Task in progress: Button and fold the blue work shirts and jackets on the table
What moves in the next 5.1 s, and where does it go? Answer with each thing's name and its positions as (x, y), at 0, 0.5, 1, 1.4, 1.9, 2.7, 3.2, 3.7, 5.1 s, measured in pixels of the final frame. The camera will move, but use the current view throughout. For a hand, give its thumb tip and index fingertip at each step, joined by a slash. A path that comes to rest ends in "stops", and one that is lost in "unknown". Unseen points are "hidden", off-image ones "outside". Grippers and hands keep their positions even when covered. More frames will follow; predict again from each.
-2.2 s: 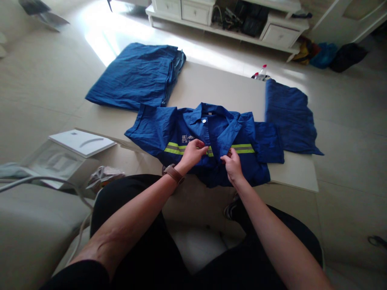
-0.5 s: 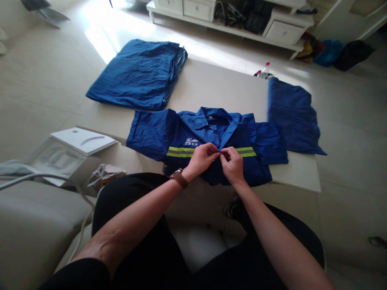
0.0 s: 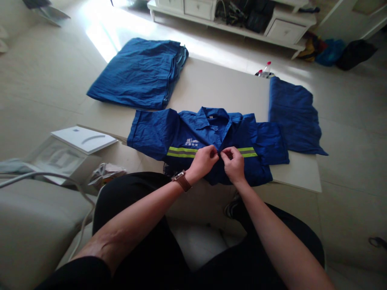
blue work shirt with reflective stripe: (216, 147) (216, 147) (217, 151) (219, 157) (220, 158) (220, 159) stops
left hand: (216, 155)/(217, 157) (214, 156)/(215, 158) (219, 161)/(223, 161) (217, 154)/(218, 148) (216, 150)/(217, 146) (217, 151)/(220, 152) (221, 152)/(222, 151) (217, 153)/(222, 154) (213, 153)/(215, 146)
right hand: (222, 152)/(222, 154) (220, 151)/(222, 153) (224, 147)/(227, 148) (224, 149)/(225, 150) (222, 152)/(223, 152) (223, 153)/(221, 154) (224, 152)/(222, 155) (222, 153)/(221, 156) (223, 151)/(224, 154)

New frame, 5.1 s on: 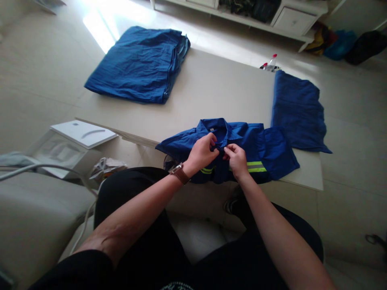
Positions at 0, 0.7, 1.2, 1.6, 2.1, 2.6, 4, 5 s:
blue work shirt with reflective stripe: (222, 158) (219, 160) (228, 165) (259, 198) (243, 193) (217, 119) (210, 128) (209, 130)
left hand: (214, 149)/(216, 142) (183, 147)/(178, 141) (182, 134)/(178, 132) (157, 163)/(150, 155) (163, 84)/(157, 101) (224, 127)/(231, 108) (202, 161)/(204, 164) (201, 136)/(199, 139)
right hand: (224, 147)/(225, 150) (239, 138)/(240, 132) (321, 145)/(318, 145) unknown

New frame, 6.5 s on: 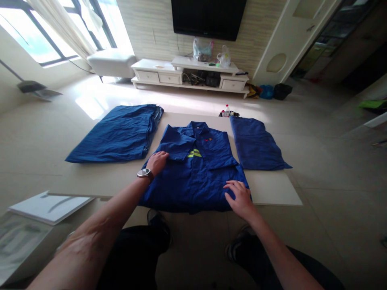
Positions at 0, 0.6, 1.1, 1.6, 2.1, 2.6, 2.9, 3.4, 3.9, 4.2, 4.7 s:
blue work shirt with reflective stripe: (195, 169) (193, 172) (193, 172) (193, 172) (193, 172) (193, 172) (194, 176) (194, 182) (195, 221) (196, 186) (191, 168)
left hand: (165, 160)/(171, 158) (160, 163)/(160, 154) (173, 141)/(173, 135) (182, 162)/(189, 153) (175, 170)/(184, 161) (128, 206)/(128, 206) unknown
right hand: (227, 192)/(223, 190) (241, 189)/(240, 181) (233, 193)/(231, 181) stops

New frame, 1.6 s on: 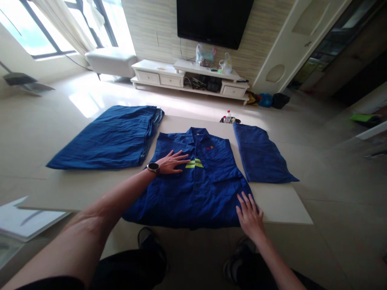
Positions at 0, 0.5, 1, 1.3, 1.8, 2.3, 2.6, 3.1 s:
blue work shirt with reflective stripe: (193, 181) (193, 181) (193, 181) (194, 186) (196, 194) (199, 245) (199, 201) (192, 178)
left hand: (183, 171)/(191, 161) (176, 180)/(186, 171) (119, 223)/(119, 222) unknown

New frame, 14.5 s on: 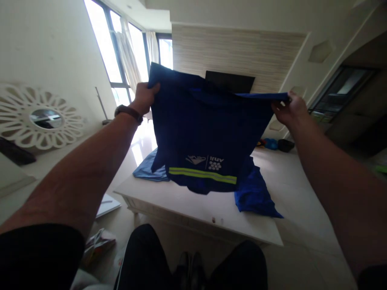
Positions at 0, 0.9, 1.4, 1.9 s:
blue work shirt with reflective stripe: (206, 133) (203, 199) stops
left hand: (160, 87)/(159, 93) (166, 223)/(167, 221) (163, 226)/(160, 222) (188, 232)/(190, 232)
right hand: (289, 95)/(282, 98) (243, 229)/(243, 234) (241, 242)/(243, 240) (218, 244)/(216, 243)

